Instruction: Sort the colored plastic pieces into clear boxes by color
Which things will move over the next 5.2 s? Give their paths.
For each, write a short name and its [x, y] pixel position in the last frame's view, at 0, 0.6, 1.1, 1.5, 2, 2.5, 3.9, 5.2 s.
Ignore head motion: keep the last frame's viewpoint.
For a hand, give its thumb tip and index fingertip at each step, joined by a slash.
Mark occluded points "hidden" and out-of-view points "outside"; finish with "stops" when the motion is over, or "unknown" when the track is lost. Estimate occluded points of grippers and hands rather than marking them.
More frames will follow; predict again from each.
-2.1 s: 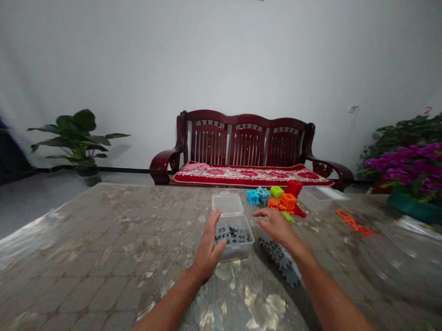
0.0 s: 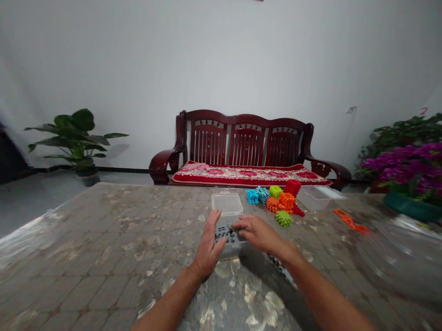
gray toothed plastic piece: hidden [268, 236] [257, 265] [256, 263] [240, 226] [235, 231] hidden hidden
right hand: [241, 232]/[230, 229] [268, 242]/[267, 231] [264, 235]/[259, 224] [263, 274]/[254, 256] [245, 229]/[244, 215] [236, 224]/[230, 222] [235, 236]/[223, 230] [253, 228]/[245, 210]

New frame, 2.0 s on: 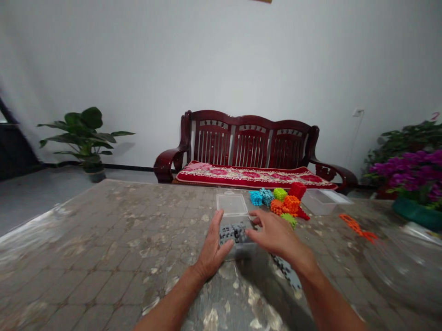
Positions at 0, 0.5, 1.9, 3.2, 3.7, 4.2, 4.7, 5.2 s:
gray toothed plastic piece: hidden hidden hidden [256, 223] [236, 232] hidden hidden hidden
gray toothed plastic piece: hidden hidden hidden hidden hidden [286, 259] [279, 251] [251, 222]
left hand: [230, 240]/[222, 213] [232, 240]/[223, 213] [234, 247]/[223, 213] stops
right hand: [250, 230]/[249, 216] [240, 225]/[234, 223] [239, 237]/[227, 231] [258, 229]/[250, 211] [240, 235]/[228, 231] [265, 222]/[258, 219] [286, 260]/[276, 246] [251, 229]/[241, 214]

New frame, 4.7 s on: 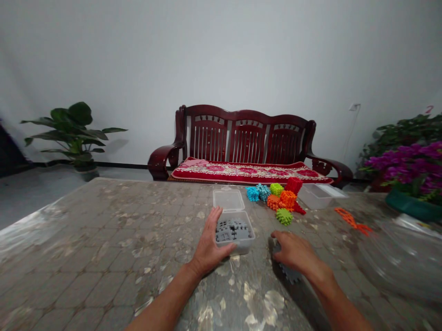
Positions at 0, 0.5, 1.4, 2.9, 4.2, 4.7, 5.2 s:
gray toothed plastic piece: [275, 246] [246, 219] [242, 227] hidden hidden hidden hidden
gray toothed plastic piece: hidden [282, 258] hidden [242, 226] hidden hidden hidden
gray toothed plastic piece: hidden hidden hidden [287, 264] [287, 264] [282, 247] [241, 230]
right hand: [282, 254]/[273, 241] [247, 226]/[237, 210] [245, 228]/[237, 225] [245, 232]/[235, 219] [276, 242]/[272, 233] [286, 255]/[273, 233] [247, 231]/[234, 226]

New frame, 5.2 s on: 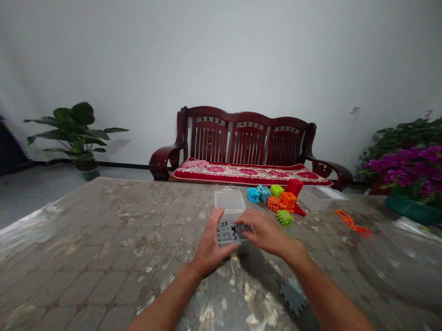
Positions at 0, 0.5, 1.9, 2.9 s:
gray toothed plastic piece: [294, 297] [294, 297] [273, 276] [273, 296]
right hand: [247, 231]/[234, 226] [246, 231]/[235, 231] [282, 292]/[271, 257] [266, 254]/[257, 244]

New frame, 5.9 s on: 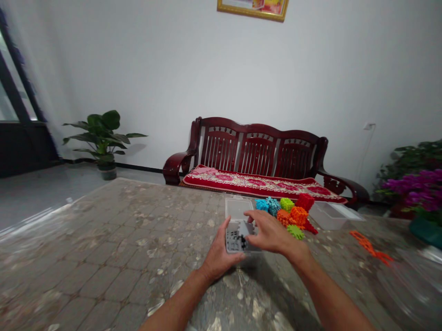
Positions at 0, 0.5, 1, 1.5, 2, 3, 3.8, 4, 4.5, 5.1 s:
clear lidded box of gray pieces: [240, 242] [240, 242] [242, 243] [244, 244] [236, 231] [225, 210] [219, 196] stops
gray toothed plastic piece: [247, 229] [242, 238] hidden hidden hidden hidden hidden hidden hidden hidden
right hand: [252, 236]/[244, 216] [242, 237]/[237, 239] [257, 225]/[253, 224] [265, 238]/[255, 233] [251, 245]/[247, 237] [252, 247]/[247, 242] [252, 248]/[247, 243] [253, 247]/[246, 243] [253, 247]/[246, 243] [318, 233]/[312, 219]

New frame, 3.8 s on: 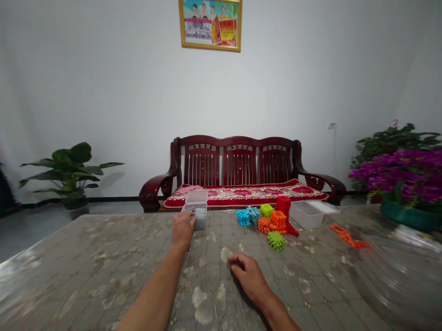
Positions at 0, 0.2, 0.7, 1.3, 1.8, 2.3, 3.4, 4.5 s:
empty clear lidded box: [402, 267] [402, 267] [402, 267] [402, 267] [404, 269] [380, 251] [229, 258] [232, 258]
left hand: [194, 218]/[195, 216] [194, 217]/[195, 216] [205, 246]/[206, 235] [215, 263]/[213, 249] [215, 263]/[215, 251] [215, 265]/[215, 252] [221, 268]/[226, 256] [220, 263]/[216, 235]
right hand: [231, 267]/[226, 264] [232, 267]/[226, 264] [232, 266]/[225, 263] [292, 236]/[285, 222] [387, 259]/[387, 254] [363, 246]/[359, 239] [232, 279]/[228, 277] [240, 264]/[236, 270]

